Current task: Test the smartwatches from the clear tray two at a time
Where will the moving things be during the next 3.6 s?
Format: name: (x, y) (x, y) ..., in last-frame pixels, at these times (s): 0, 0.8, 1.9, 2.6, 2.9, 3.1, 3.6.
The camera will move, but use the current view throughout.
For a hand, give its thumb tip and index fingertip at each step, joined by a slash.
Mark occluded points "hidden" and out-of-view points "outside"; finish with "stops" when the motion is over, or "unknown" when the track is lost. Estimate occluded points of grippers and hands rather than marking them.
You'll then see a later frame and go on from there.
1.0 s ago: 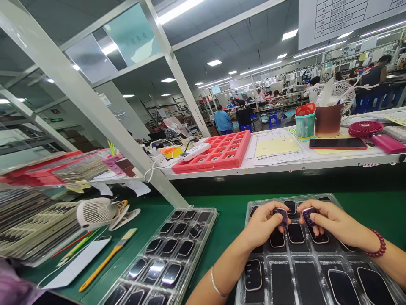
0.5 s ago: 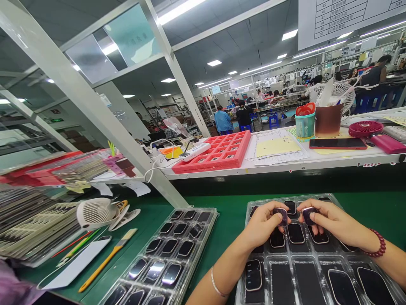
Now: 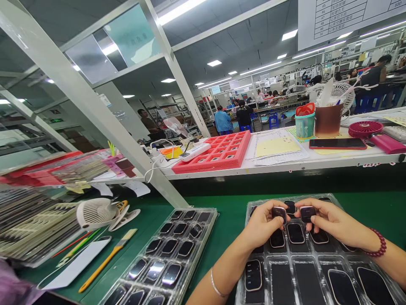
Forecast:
left hand: (288, 221)/(288, 209) (288, 221)/(287, 206) (288, 224)/(288, 209) (290, 218)/(289, 214) (286, 211)/(288, 214) (282, 207)/(288, 209) (288, 217)/(288, 201)
right hand: (307, 219)/(294, 208) (307, 223)/(295, 210) (308, 224)/(294, 213) (306, 220)/(295, 214) (308, 213)/(300, 218) (307, 215)/(304, 220) (307, 220)/(302, 215)

